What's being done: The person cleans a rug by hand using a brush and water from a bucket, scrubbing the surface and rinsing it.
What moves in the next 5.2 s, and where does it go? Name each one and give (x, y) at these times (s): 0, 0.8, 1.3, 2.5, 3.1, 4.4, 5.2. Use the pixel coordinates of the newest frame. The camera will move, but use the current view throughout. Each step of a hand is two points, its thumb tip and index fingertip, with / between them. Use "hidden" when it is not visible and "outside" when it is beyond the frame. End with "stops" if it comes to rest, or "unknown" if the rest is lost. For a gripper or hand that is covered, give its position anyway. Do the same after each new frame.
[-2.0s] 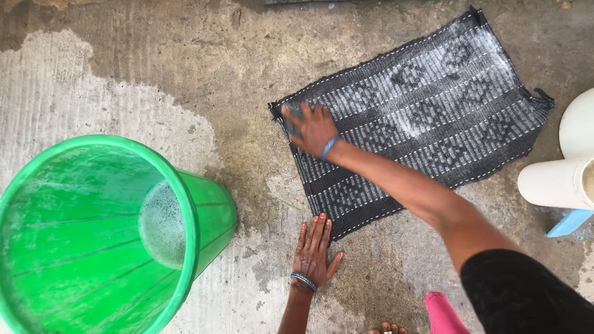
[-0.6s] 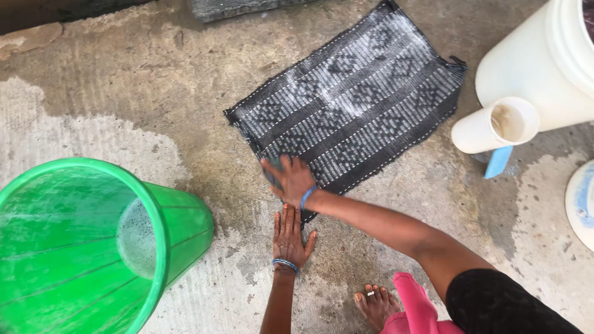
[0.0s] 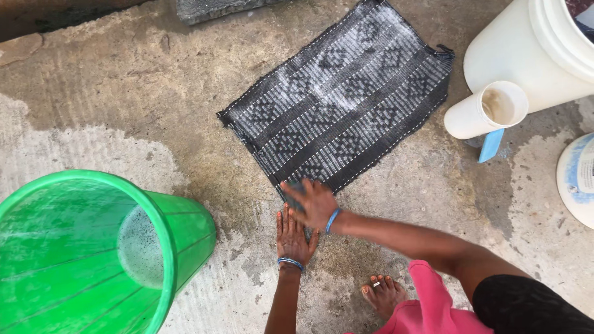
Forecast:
black and grey patterned rug: (336, 100) (336, 100) (343, 99) (318, 161) (316, 169) (297, 53) (320, 130)
scrub brush with green bristles: (295, 195) (353, 141) (392, 108) (288, 126) (333, 71) outside (442, 68)
left hand: (318, 228)/(298, 207) (312, 226)/(295, 202) (318, 187)/(310, 193) (292, 255)/(286, 272) (225, 177)/(197, 163) (157, 124)/(145, 114) (316, 241)/(319, 228)
right hand: (290, 213)/(282, 183) (346, 160)/(342, 137) (380, 117)/(389, 86) (291, 140)/(285, 118) (323, 73)/(337, 46) outside (439, 51)/(453, 50)

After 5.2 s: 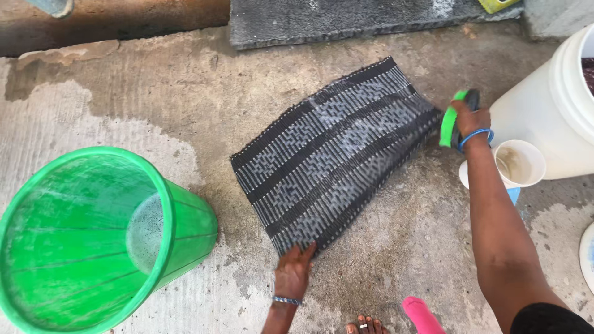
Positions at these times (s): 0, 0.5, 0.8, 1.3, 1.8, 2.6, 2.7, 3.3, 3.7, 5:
scrub brush with green bristles: (459, 118) (267, 232) (230, 157) (225, 160) (257, 212) (282, 103) (273, 120) (316, 138) (327, 186) (348, 197)
left hand: (309, 259)/(314, 246) (311, 278)/(304, 251) (314, 278)/(306, 250) (313, 278)/(305, 250) (311, 277)/(304, 250) (308, 271)/(295, 245) (307, 271)/(295, 246) (303, 270)/(290, 246) (300, 273)/(289, 249) (299, 271)/(296, 248)
right hand: (455, 102)/(471, 103) (274, 249)/(248, 235) (235, 172)/(212, 150) (227, 172)/(205, 154) (263, 230)/(241, 215) (275, 114)/(270, 87) (267, 133)/(263, 105) (309, 154)/(308, 125) (326, 199)/(319, 177) (341, 207)/(346, 202)

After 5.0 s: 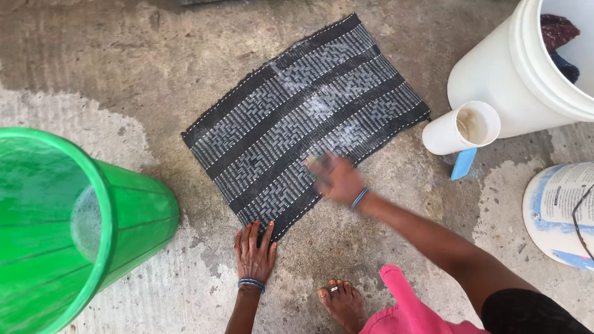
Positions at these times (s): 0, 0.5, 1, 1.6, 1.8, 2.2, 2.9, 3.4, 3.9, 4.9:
black and grey patterned rug: (304, 125) (308, 130) (306, 134) (290, 155) stops
scrub brush with green bristles: (320, 168) (389, 118) (328, 176) (315, 174) (283, 194) (324, 134) (252, 140) (296, 81) (345, 49) (249, 139)
left hand: (274, 244)/(270, 222) (317, 205)/(317, 188) (267, 213)/(276, 207) (254, 245)/(248, 243) (252, 234)/(247, 235) (249, 179)/(224, 160) (243, 172)/(224, 153) stops
right hand: (314, 179)/(319, 173) (378, 129)/(386, 100) (313, 188)/(317, 158) (305, 191)/(304, 163) (278, 213)/(266, 191) (311, 145)/(319, 113) (249, 158)/(241, 129) (284, 92)/(292, 66) (328, 55)/(340, 27) (247, 159)/(234, 132)

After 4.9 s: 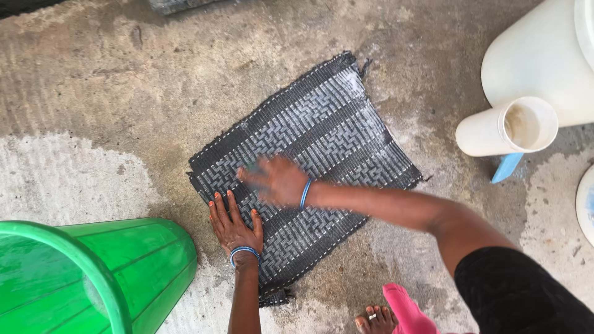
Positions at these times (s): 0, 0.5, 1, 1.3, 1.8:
scrub brush with green bristles: (257, 175) (254, 139) (300, 83) (251, 132) (224, 163)
right hand: (259, 198)/(239, 172) (251, 164)/(239, 134) (289, 96)/(293, 66) (250, 146)/(234, 132) (225, 185)/(203, 157)

